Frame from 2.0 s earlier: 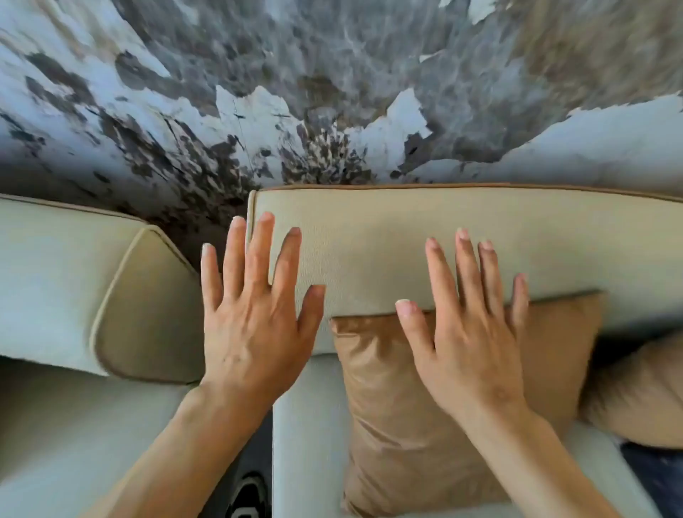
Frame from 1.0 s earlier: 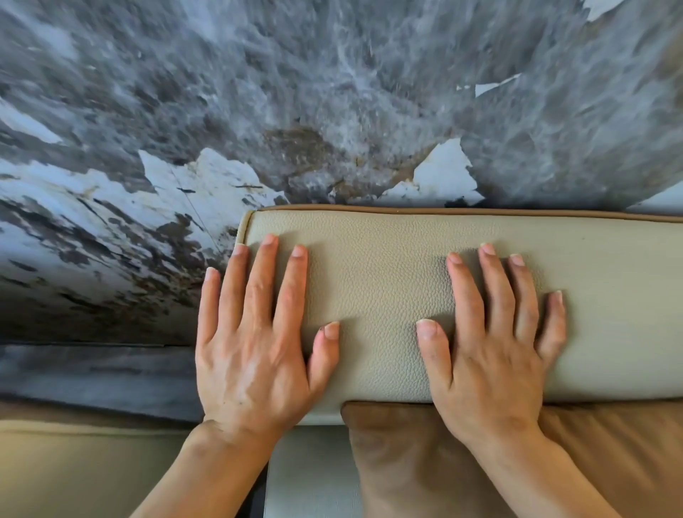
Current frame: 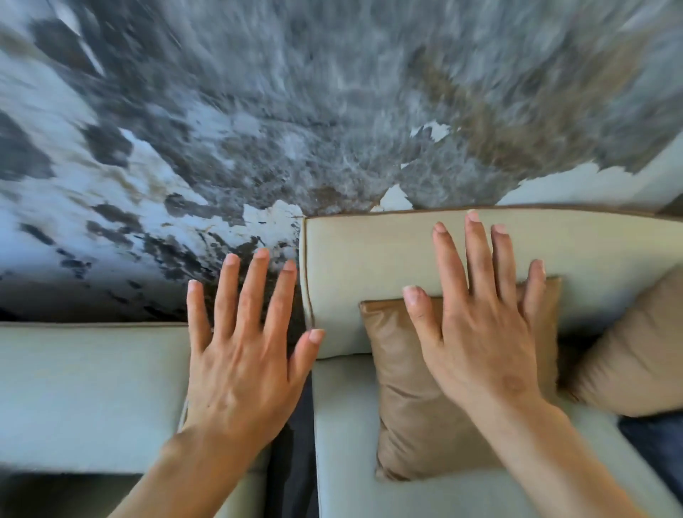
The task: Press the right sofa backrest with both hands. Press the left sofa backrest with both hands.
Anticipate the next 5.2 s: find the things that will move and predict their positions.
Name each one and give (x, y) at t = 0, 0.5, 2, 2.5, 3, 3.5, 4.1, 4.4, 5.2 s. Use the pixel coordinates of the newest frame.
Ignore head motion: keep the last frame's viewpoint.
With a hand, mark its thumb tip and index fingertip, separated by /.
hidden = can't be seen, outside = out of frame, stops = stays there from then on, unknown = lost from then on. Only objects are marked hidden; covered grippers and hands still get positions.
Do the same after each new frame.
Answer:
cream leather sofa section with curved armrest: (96, 427) (96, 427) (96, 427) outside (39, 375) (69, 334) (59, 368) outside outside

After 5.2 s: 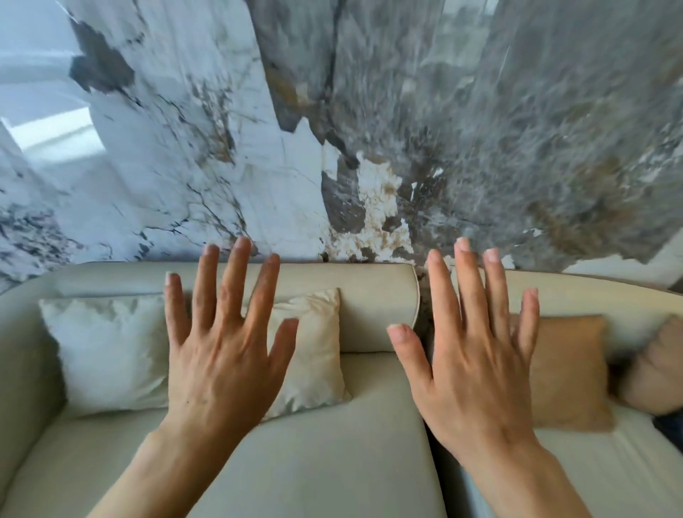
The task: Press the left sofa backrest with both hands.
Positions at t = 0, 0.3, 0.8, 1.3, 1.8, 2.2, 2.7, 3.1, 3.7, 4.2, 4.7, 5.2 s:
cream leather sofa section with curved armrest: (245, 427) (245, 427) (245, 427) (245, 427) (245, 427) (245, 427) (245, 427) (245, 427) (245, 427) (205, 348) (209, 339) (207, 333)
left hand: (286, 321)/(265, 260) (254, 377)/(211, 277) unknown
right hand: (398, 319)/(438, 256) (518, 414)/(582, 275) unknown

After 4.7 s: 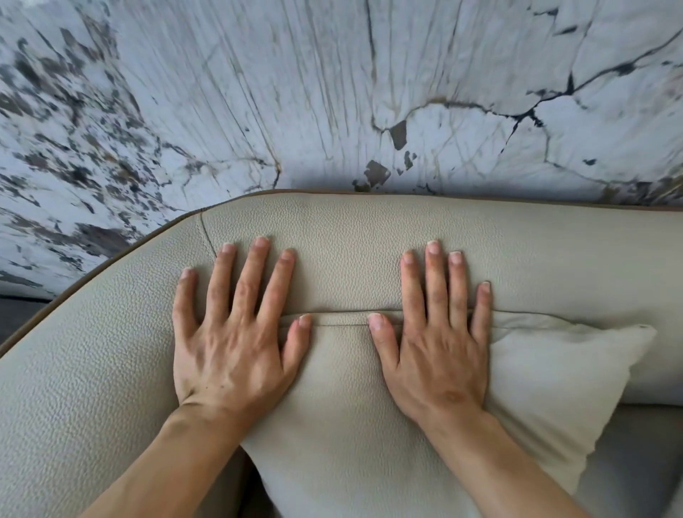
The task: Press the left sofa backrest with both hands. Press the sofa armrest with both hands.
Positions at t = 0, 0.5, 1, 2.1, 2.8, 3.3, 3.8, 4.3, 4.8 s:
cream leather sofa section with curved armrest: (448, 358) (435, 342) outside outside outside outside outside outside outside
left hand: (298, 312)/(278, 250) (303, 278)/(285, 224) (266, 389)/(244, 267) unknown
right hand: (377, 310)/(413, 251) (370, 280)/(405, 228) (423, 370)/(467, 249) unknown

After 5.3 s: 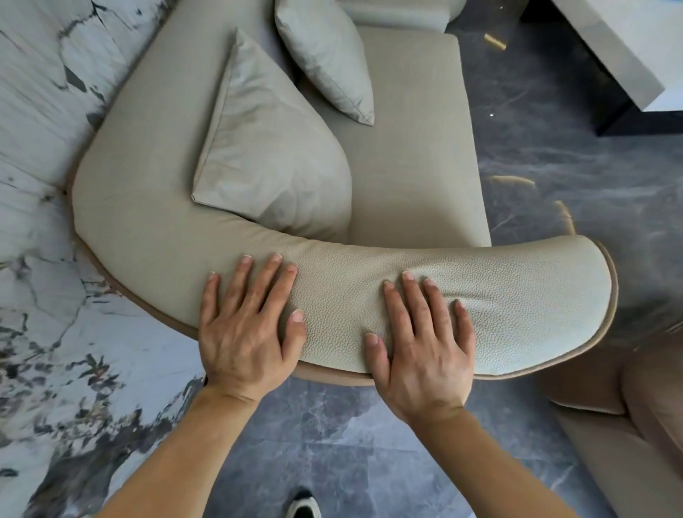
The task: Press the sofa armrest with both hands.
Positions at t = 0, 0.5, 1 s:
cream leather sofa section with curved armrest: (357, 176) (359, 150) (360, 139)
left hand: (293, 303)/(284, 264) (300, 245)/(293, 213) (309, 207)/(302, 176)
right hand: (374, 325)/(396, 283) (376, 263)/(396, 230) (379, 221)/(398, 191)

